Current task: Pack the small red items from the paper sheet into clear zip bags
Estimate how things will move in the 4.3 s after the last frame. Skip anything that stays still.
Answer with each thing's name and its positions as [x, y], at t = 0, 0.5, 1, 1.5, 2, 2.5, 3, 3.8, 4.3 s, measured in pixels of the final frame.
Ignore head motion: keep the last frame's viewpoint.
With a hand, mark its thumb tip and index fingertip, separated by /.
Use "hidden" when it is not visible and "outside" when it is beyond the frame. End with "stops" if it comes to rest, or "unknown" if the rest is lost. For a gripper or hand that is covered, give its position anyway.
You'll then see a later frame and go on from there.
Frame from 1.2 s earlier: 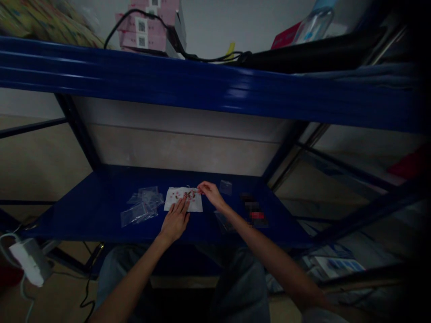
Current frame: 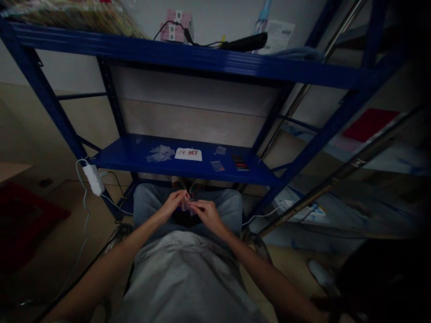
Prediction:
left hand: [187, 193]/[189, 198] [190, 200]/[191, 202] [192, 202]/[191, 206] [192, 205]/[191, 208] [194, 206]/[192, 208] [192, 209]/[191, 211] [189, 210]/[190, 211] [186, 201]/[187, 202] [186, 197]/[186, 200]
right hand: [192, 206]/[187, 203] [199, 204]/[193, 200] [195, 203]/[192, 204] [191, 208]/[190, 210] [193, 205]/[191, 209] [192, 206]/[190, 209] [193, 208]/[191, 210] [193, 204]/[192, 206] [197, 199]/[198, 199]

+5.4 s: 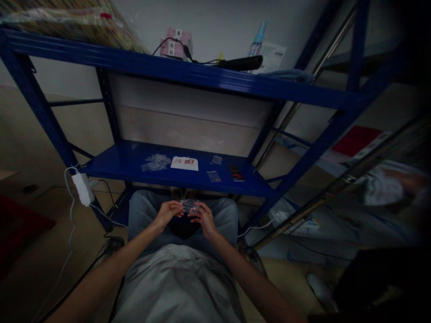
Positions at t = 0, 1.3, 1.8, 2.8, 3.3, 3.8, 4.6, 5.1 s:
small clear zip bag: [189, 207] [186, 207] [187, 201] [184, 203] [183, 206] [181, 208] [183, 210] [164, 173]
left hand: [185, 206]/[183, 206] [181, 202]/[182, 201] [180, 202]/[179, 201] [182, 202]/[185, 202] [180, 201]/[188, 199] [178, 200]/[183, 201] [182, 205]/[184, 207] [165, 173]/[162, 171]
right hand: [197, 205]/[195, 203] [194, 204]/[190, 204] [199, 197]/[190, 199] [192, 204]/[186, 204] [190, 205]/[185, 204] [188, 205]/[183, 204] [187, 205]/[185, 205] [196, 177]/[197, 186]

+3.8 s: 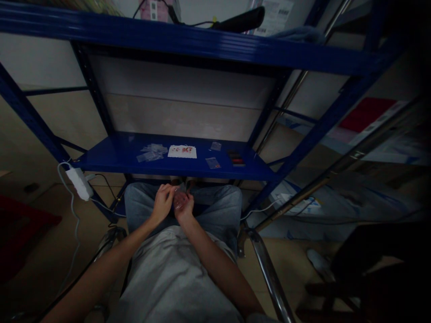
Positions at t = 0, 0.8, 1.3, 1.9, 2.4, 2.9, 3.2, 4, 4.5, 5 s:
small clear zip bag: [181, 196] [183, 198] [161, 162] [159, 148] [159, 147] [159, 147] [159, 147] hidden hidden hidden
small clear zip bag: [213, 162] [213, 162] [213, 162] [213, 162] [213, 161] [213, 160] [213, 159] [191, 190] [187, 188] [190, 194]
left hand: [176, 189]/[182, 189] [181, 193]/[183, 195] [162, 163]/[159, 161] [159, 144]/[152, 135] [186, 156]/[188, 149] [189, 159]/[191, 151] [189, 158]/[190, 149] [191, 194]/[193, 190] [181, 184]/[183, 187] [179, 187]/[179, 182]
right hand: [188, 193]/[183, 193] [187, 194]/[185, 193] [195, 164]/[196, 174] [190, 135]/[188, 137] [186, 134]/[185, 137] [193, 132]/[191, 135] [207, 152]/[207, 149] [189, 187]/[188, 183] [191, 188]/[192, 191] [191, 190]/[190, 194]

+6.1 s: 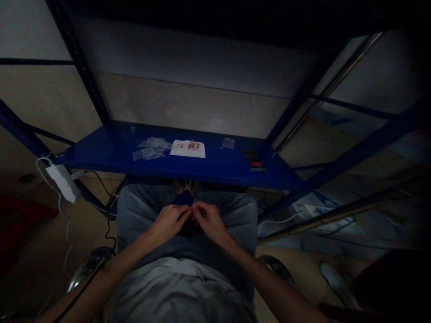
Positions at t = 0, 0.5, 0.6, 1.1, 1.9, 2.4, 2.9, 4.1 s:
small clear zip bag: [192, 211] [190, 210] [190, 210] [193, 204] [192, 198] [196, 194] [198, 200] [181, 195]
left hand: [191, 212]/[193, 218] [184, 212]/[182, 217] [182, 210]/[181, 216] [185, 210]/[184, 215] [185, 196]/[185, 198] [185, 196]/[185, 197] [189, 205]/[191, 206] [172, 198]/[175, 198]
right hand: [192, 208]/[191, 216] [196, 216]/[197, 221] [196, 215]/[198, 220] [200, 207]/[199, 208] [204, 197]/[202, 194] [209, 192]/[208, 188] [215, 191]/[207, 190] [192, 194]/[185, 197]

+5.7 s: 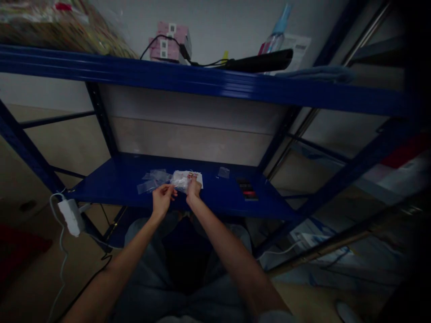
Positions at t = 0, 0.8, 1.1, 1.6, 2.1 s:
small clear zip bag: [178, 182] [159, 177] stops
left hand: [175, 185]/[175, 188] [157, 177]/[153, 172] [175, 183]/[179, 174] [187, 184]/[188, 174] [191, 187]/[190, 177]
right hand: [193, 176]/[190, 181] [194, 159]/[194, 164] [192, 159]/[190, 164] stops

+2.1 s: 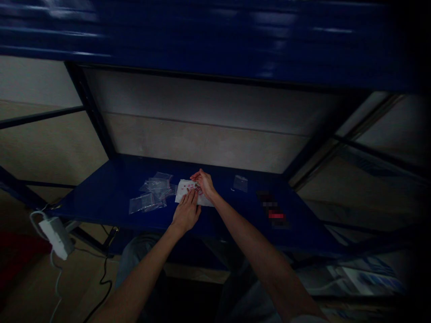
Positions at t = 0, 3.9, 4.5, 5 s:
small clear zip bag: [158, 187] [158, 187] [163, 183] [174, 191]
left hand: [200, 206]/[199, 192] outside unknown
right hand: [201, 168]/[195, 177] outside [173, 185]/[166, 179] [181, 195]/[178, 197]

